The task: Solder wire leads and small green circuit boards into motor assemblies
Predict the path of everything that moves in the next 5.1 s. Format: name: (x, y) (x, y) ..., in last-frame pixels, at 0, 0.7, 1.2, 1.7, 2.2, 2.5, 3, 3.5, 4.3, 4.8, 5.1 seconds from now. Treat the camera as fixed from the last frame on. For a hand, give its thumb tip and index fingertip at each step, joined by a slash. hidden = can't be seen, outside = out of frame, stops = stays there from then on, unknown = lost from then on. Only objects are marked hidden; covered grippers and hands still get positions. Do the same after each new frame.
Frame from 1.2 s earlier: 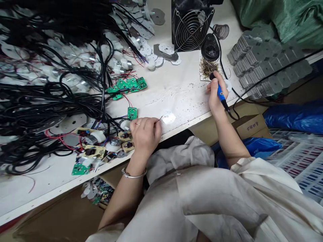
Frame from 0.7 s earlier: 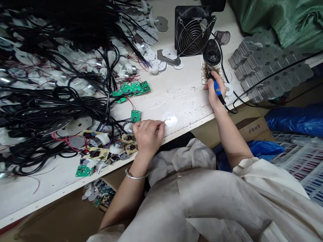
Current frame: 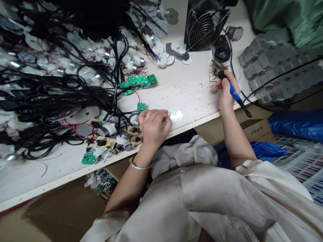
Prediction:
blue soldering iron: (230, 86) (204, 122) (202, 121) (203, 121) (202, 120) (201, 119) (201, 119) (202, 119) (190, 118) stops
left hand: (168, 116)/(169, 119) (166, 119)/(168, 122) (165, 118)/(168, 122) (165, 119)/(167, 122) (165, 119)/(168, 122) (166, 119)/(168, 122) (166, 119)/(168, 122) (166, 119)/(168, 122) (168, 119)/(171, 120) outside (42, 168)/(48, 158)
right hand: (228, 75)/(224, 71) (198, 115)/(190, 118) (194, 116)/(187, 119) (199, 114)/(191, 117) (196, 113)/(189, 117) (194, 113)/(187, 117) (194, 113)/(188, 117) (196, 113)/(189, 116) (184, 124)/(180, 111) unknown

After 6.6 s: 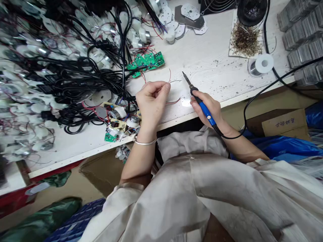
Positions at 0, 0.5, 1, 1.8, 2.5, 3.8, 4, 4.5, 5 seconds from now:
blue soldering iron: (200, 103) (200, 103) (226, 107) (219, 106) (220, 106) (223, 106) (221, 105) stops
small motor with white cap and leads: (141, 87) (160, 82) (173, 87) stops
left hand: (169, 84)/(168, 86) (175, 98)/(174, 99) (178, 104)/(179, 107) stops
right hand: (192, 105)/(190, 92) (192, 106)/(189, 92) (225, 99)/(213, 102) (213, 98)/(205, 103) (214, 98)/(206, 103) (222, 97)/(210, 100) (215, 97)/(206, 101) (213, 96)/(204, 101) (213, 95)/(203, 100)

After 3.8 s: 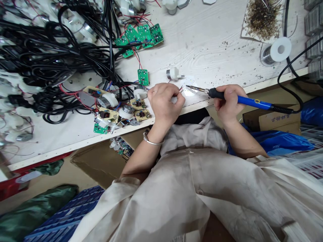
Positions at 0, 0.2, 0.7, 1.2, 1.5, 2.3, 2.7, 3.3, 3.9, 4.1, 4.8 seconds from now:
blue soldering iron: (230, 97) (227, 96) (225, 95) (226, 95) (234, 95) (237, 87) (203, 2) (215, 69) (208, 79) (212, 77) (217, 82)
round white LED plate with grey back: (189, 88) (189, 88) (189, 88) (189, 88) (189, 88) (173, 70) hidden hidden (126, 84) stops
left hand: (177, 93)/(179, 96) (177, 93)/(178, 97) (176, 93)/(178, 96) (176, 93)/(178, 97) (176, 93)/(178, 97) (152, 79)/(153, 82) (80, 83)/(89, 93) (183, 67)/(181, 51) (162, 93)/(164, 93) (160, 94)/(159, 93) (150, 73)/(153, 70)
right hand: (230, 87)/(214, 91) (223, 86)/(210, 91) (221, 85)/(209, 91) (220, 84)/(207, 90) (235, 84)/(217, 87) (228, 85)/(229, 71) (187, 5)/outside (206, 70)/(200, 53) (201, 79)/(194, 65) (204, 77)/(201, 62) (207, 82)/(201, 71)

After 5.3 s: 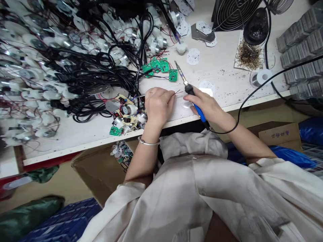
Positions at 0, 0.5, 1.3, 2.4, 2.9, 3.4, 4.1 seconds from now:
blue soldering iron: (195, 104) (204, 102) (193, 99) (211, 110) (211, 108) (211, 107) (214, 106)
round white LED plate: (187, 102) (194, 107) hidden (186, 101) stops
left hand: (173, 95)/(175, 94) (176, 96)/(177, 97) (175, 96)/(177, 98) (176, 105)/(178, 108) stops
right hand: (192, 105)/(182, 98) (198, 107)/(191, 99) (186, 102)/(182, 93) (205, 103)/(198, 105) (204, 101)/(198, 103) (204, 101)/(198, 102) (207, 99)/(200, 101)

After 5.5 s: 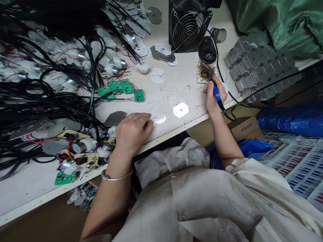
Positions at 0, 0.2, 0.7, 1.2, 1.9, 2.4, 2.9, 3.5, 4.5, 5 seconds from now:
blue soldering iron: (215, 89) (215, 88) (216, 88) (216, 87) (187, 120) (183, 121) (186, 120) (170, 123) (175, 130) (173, 130)
right hand: (211, 82)/(211, 77) (211, 81)/(211, 77) (211, 81)/(212, 77) (210, 80)/(212, 76) (179, 115)/(174, 118) (174, 117)/(170, 120) (177, 114)/(172, 117) (164, 127)/(157, 118) (170, 129)/(159, 123) (167, 130)/(159, 123)

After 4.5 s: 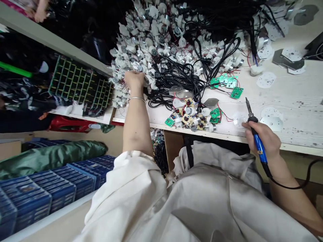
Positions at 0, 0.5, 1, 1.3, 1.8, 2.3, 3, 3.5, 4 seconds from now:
blue soldering iron: (256, 136) (252, 134) (251, 130) (255, 130) (275, 137) (284, 137) (282, 136) (257, 129) (257, 130)
small motor with white cap and leads: hidden (180, 70) (211, 91) (232, 104) (229, 102) stops
right hand: (245, 132)/(249, 121) (243, 131)/(243, 121) (245, 128)/(242, 118) (247, 127)/(245, 118) (266, 131)/(260, 122) (282, 127)/(262, 129) (276, 127)/(259, 127) (247, 129)/(245, 118) (246, 127)/(243, 117)

